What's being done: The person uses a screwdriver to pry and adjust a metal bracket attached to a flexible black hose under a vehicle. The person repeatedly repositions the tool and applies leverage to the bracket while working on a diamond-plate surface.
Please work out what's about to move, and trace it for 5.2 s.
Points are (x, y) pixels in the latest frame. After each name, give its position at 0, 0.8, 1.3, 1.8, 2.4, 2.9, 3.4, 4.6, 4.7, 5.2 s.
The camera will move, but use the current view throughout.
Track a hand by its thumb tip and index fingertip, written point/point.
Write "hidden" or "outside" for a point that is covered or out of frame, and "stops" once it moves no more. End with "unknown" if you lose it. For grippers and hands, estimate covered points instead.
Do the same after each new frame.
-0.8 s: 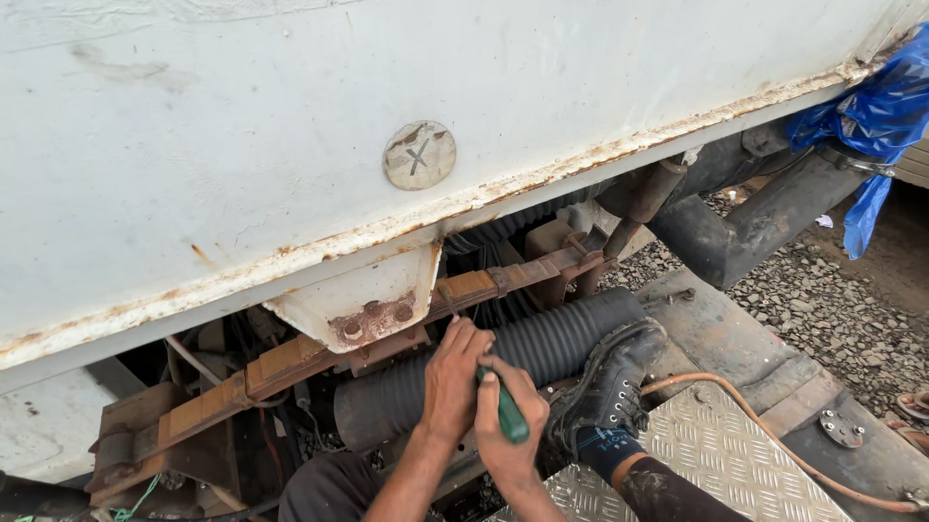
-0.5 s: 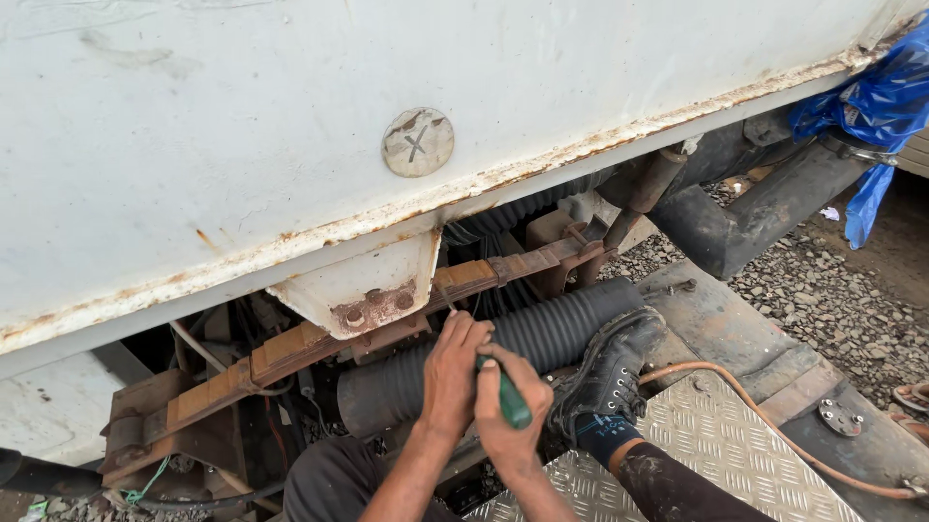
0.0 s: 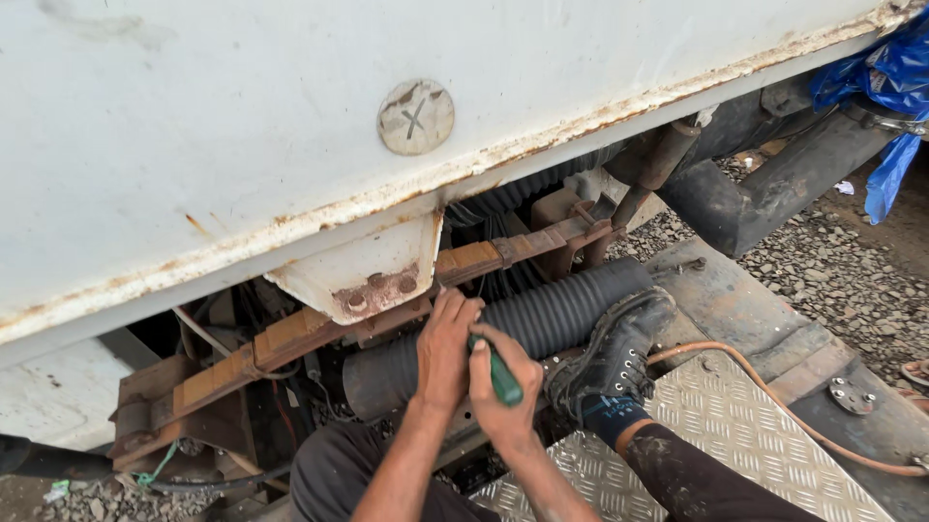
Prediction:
green-handled screwdriver: (479, 345) (498, 347) (443, 366) (487, 400) (520, 372) (512, 353) (514, 365) (525, 332) (527, 335) (517, 334)
left hand: (476, 328)/(481, 306) (499, 322)/(498, 301) (461, 329)/(465, 310) (513, 377)/(508, 354) (515, 358)/(522, 335) (540, 320)/(536, 307) (534, 336)/(538, 330) (513, 315)/(516, 299) (517, 315)/(519, 296) (507, 299)/(507, 284)
right hand: (485, 345)/(482, 326) (497, 348)/(499, 330) (424, 397)/(436, 339) (452, 445)/(475, 445) (523, 434)/(497, 369) (587, 401)/(565, 374) (581, 424)/(559, 422) (517, 338)/(524, 305) (523, 336)/(526, 309) (504, 334)/(501, 307)

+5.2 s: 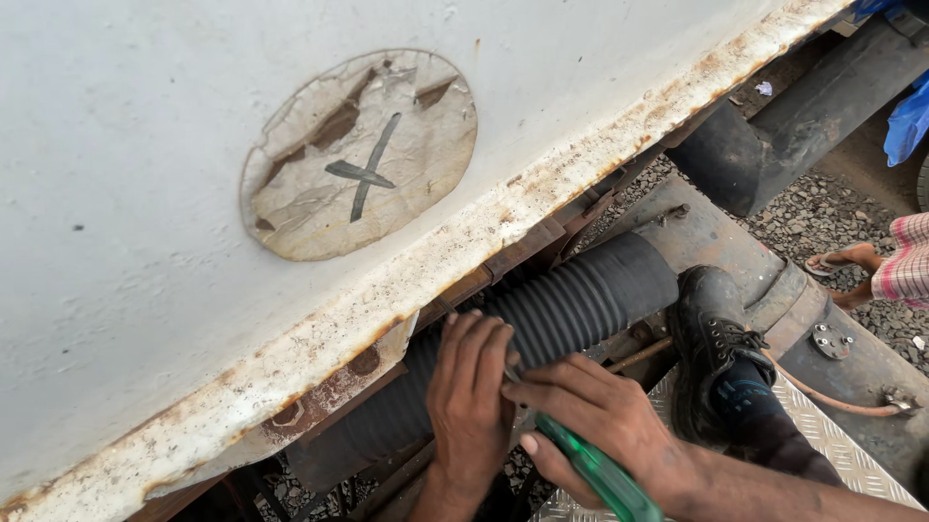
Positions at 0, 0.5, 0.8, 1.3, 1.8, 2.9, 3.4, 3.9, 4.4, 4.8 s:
green-handled screwdriver: (539, 415) (534, 383) (545, 394) (549, 398) (541, 393) (552, 390) (555, 397) (549, 388) (553, 414) (540, 403)
left hand: (508, 344)/(506, 323) (495, 335)/(496, 317) (499, 339)/(501, 323) (514, 337)/(508, 318) (515, 332)/(510, 313) (533, 341)/(527, 316) (540, 354)/(537, 326) (529, 351)/(531, 317) (533, 358)/(528, 331) (528, 348)/(522, 329)
right hand: (527, 429)/(514, 383) (530, 408)/(522, 353) (540, 412)/(528, 357) (546, 416)/(536, 368) (536, 416)/(533, 359) (549, 409)/(545, 364) (556, 417)/(555, 376) (552, 414)/(552, 366) (553, 425)/(550, 374) (545, 429)/(542, 376)

